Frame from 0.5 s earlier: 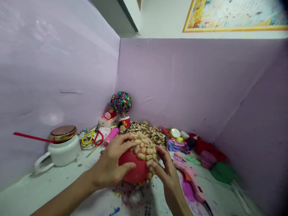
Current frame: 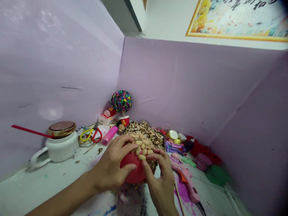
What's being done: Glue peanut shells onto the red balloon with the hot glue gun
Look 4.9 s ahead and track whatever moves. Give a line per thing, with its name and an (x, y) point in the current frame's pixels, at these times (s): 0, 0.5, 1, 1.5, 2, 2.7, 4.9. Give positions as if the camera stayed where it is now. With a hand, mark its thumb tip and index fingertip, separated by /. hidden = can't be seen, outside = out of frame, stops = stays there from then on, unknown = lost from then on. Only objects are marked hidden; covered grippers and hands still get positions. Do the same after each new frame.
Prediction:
red balloon covered with peanut shells: (136, 160) (136, 160) (134, 159) (134, 158) (135, 158) (119, 146) (119, 146)
left hand: (132, 163)/(139, 146) (134, 159)/(136, 148) (134, 155)/(132, 147) (134, 157)/(133, 148) (132, 157)/(136, 149) (107, 136)/(109, 137) unknown
right hand: (146, 160)/(147, 160) (146, 165)/(145, 159) (144, 166)/(143, 158) (144, 165)/(145, 160) (143, 162)/(147, 159) (176, 149)/(179, 147) (161, 171)/(159, 171)

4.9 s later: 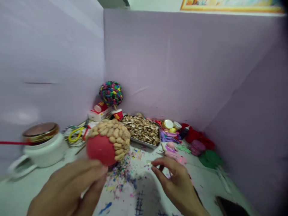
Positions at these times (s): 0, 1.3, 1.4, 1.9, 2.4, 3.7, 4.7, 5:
red and yellow scissors: (80, 133) (82, 128) (80, 124) (63, 130) (140, 186) (136, 197) (127, 182) (136, 194)
small peanut shell piece: (149, 164) (150, 172) (150, 173) (150, 172) (163, 164) (152, 174) (145, 157) (154, 163)
right hand: (154, 166)/(153, 166) (154, 175)/(152, 177) (153, 176)/(152, 177) (154, 175)/(153, 176) (166, 166)/(166, 160) (153, 172)/(154, 171) (145, 155)/(145, 161) (154, 163)/(153, 165)

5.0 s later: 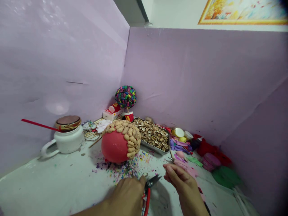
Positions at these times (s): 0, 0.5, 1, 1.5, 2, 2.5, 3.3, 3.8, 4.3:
red and yellow scissors: (148, 191) (154, 206) stops
small peanut shell piece: (165, 166) (156, 179) (149, 180) (151, 185) (151, 180) (149, 181) (148, 186) hidden hidden
long wooden stick: (172, 157) (172, 157) (172, 157) (172, 157) (172, 157) (172, 157) (172, 157) (172, 157) (183, 180)
left hand: (138, 199)/(144, 186) (149, 182)/(148, 190) (146, 177)/(142, 189) (149, 182)/(149, 190) (152, 181)/(150, 187) (147, 182)/(147, 188) (145, 184)/(142, 196) (150, 185)/(147, 191) outside
right hand: (165, 166)/(163, 168) (156, 174)/(156, 176) (153, 180)/(149, 183) (153, 186)/(151, 190) (154, 182)/(152, 187) (153, 181)/(150, 183) (153, 185)/(149, 188) (192, 173)/(198, 184) (190, 180)/(190, 179)

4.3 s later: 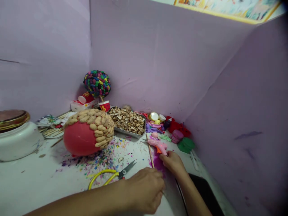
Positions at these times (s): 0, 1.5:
pink hot glue gun: (159, 147) (159, 157)
long wooden stick: (151, 156) (145, 156)
left hand: (162, 195)/(162, 196) (129, 167)/(125, 171)
right hand: (161, 155)/(161, 153) (148, 169)/(150, 167)

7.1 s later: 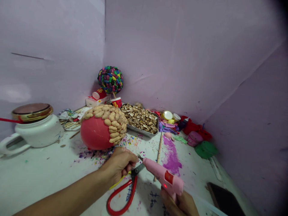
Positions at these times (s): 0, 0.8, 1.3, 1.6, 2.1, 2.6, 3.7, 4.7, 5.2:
red balloon covered with peanut shells: (104, 128) (104, 128) (104, 128) (104, 128) (104, 128) (102, 131) (118, 141) (115, 143) (117, 141)
pink hot glue gun: hidden hidden (179, 149) (173, 147) (172, 148) stops
small peanut shell piece: (139, 158) (138, 157) (138, 158) (142, 163) (72, 98) hidden (98, 141) hidden hidden
left hand: (136, 161)/(135, 162) (136, 158)/(133, 160) (136, 157)/(133, 159) (140, 165)/(137, 165) (73, 99)/(69, 104) (81, 107)/(81, 109) (92, 146)/(95, 148) (95, 141)/(95, 157) (102, 145)/(101, 152)

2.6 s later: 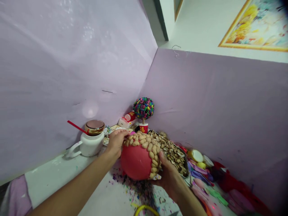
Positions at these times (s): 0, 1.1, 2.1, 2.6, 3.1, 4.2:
red balloon covered with peanut shells: (140, 157) (156, 175) (160, 178) (160, 176) (160, 175) (158, 176)
left hand: (130, 132)/(129, 132) (151, 178)/(156, 182) (158, 176)/(157, 192) (159, 180)/(157, 187) (170, 186)/(162, 191) (159, 175)/(157, 160)
right hand: (161, 151)/(152, 152) (173, 176)/(178, 164) (169, 179)/(176, 168) (168, 176)/(176, 164) (166, 179)/(176, 165) (168, 179)/(178, 166)

